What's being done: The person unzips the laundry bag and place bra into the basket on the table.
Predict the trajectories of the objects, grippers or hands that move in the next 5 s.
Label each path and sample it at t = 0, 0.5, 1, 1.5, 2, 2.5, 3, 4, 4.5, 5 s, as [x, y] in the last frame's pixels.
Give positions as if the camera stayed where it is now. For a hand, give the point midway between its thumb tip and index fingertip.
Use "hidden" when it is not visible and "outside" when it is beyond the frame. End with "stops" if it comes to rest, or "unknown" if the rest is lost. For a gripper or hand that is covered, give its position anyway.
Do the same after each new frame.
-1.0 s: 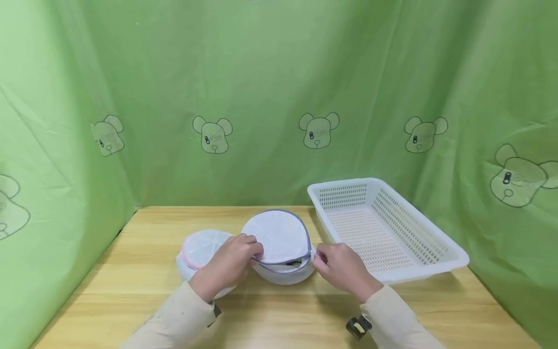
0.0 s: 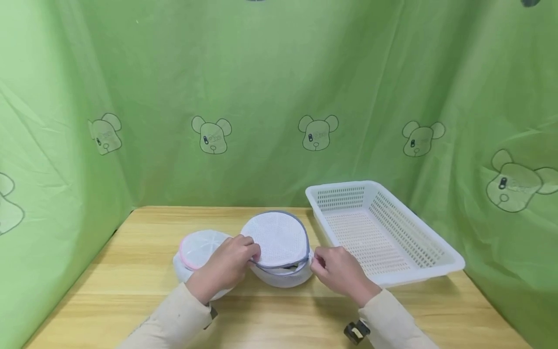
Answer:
left hand: [267, 260] [276, 264] [296, 265] [302, 266] [304, 269] [301, 267] [296, 266] [291, 266] [288, 265] [285, 266]
right hand: [331, 263] [329, 263] [329, 266] [326, 269] [321, 273] [322, 274] [324, 271] [325, 268] stops

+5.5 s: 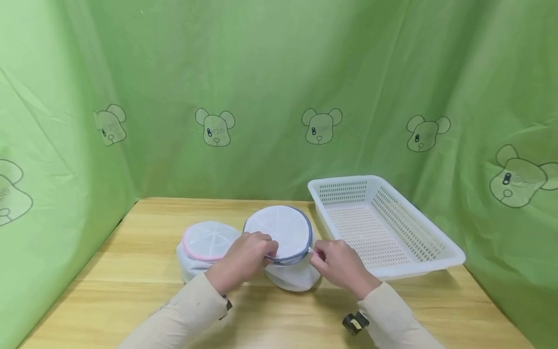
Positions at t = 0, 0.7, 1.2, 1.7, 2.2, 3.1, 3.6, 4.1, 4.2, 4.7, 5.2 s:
white mesh laundry bag with blue trim: [282, 248] [283, 250] [283, 250] [283, 250] [283, 251] [284, 251] [286, 252] [290, 253] stops
left hand: [284, 257] [281, 255] [278, 254] [278, 255] [275, 254] [272, 252] [287, 255] [307, 256] stops
right hand: [330, 256] [333, 255] [333, 254] [334, 252] [334, 249] [337, 245] [333, 250] [327, 258] [326, 260] [317, 263] [321, 264]

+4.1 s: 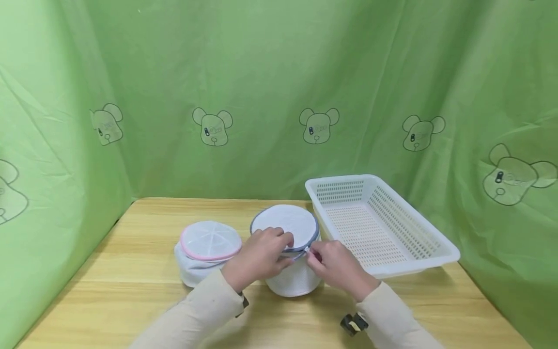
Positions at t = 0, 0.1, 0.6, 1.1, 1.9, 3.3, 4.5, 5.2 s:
left hand: [305, 254] [306, 254] [306, 254] [304, 256] [295, 259] [280, 258] [273, 260] [271, 261]
right hand: [325, 257] [324, 258] [315, 261] [318, 262] [324, 261] [336, 252] [343, 250] [343, 250]

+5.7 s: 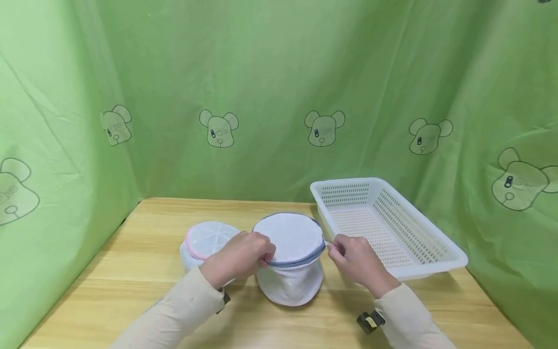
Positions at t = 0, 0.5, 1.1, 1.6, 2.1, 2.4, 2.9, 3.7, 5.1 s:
left hand: [276, 263] [283, 261] [294, 253] [303, 244] [293, 238] [284, 238] [275, 241] [264, 248] [271, 262]
right hand: [346, 250] [346, 247] [333, 247] [321, 251] [328, 240] [333, 234] [338, 229] [342, 222] [340, 214]

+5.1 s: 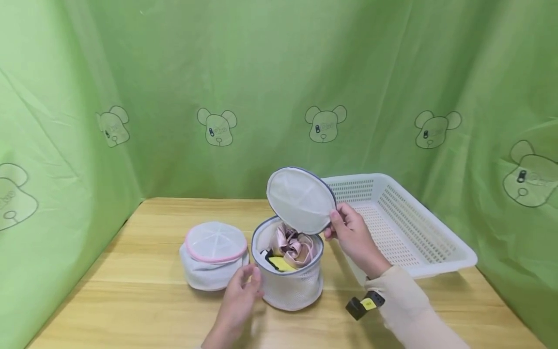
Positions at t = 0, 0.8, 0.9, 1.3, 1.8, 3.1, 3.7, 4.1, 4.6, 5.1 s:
white mesh laundry bag with blue trim: [289, 264] [289, 264] [289, 264] [287, 264] [285, 264] [275, 264] stops
left hand: [271, 264] [281, 279] [281, 281] [280, 285] [281, 291] [273, 289] [274, 289] [279, 289] stops
right hand: [342, 214] [342, 213] [342, 211] [346, 211] [341, 213] [324, 235] [328, 234] [327, 226] [308, 223] [292, 225]

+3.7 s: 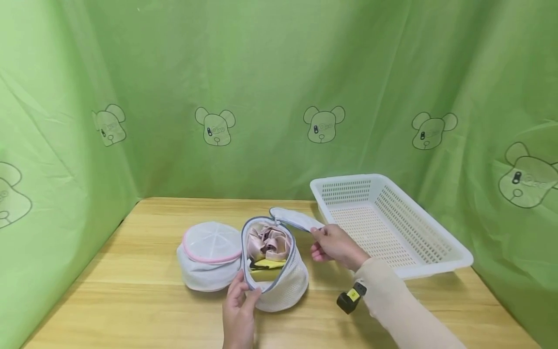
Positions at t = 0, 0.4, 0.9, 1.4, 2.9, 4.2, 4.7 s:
left hand: [273, 289] [278, 290] [279, 290] [279, 290] [282, 288] [272, 275] [273, 275]
right hand: [326, 235] [325, 226] [306, 223] [290, 225] [279, 244] [280, 244] [281, 239]

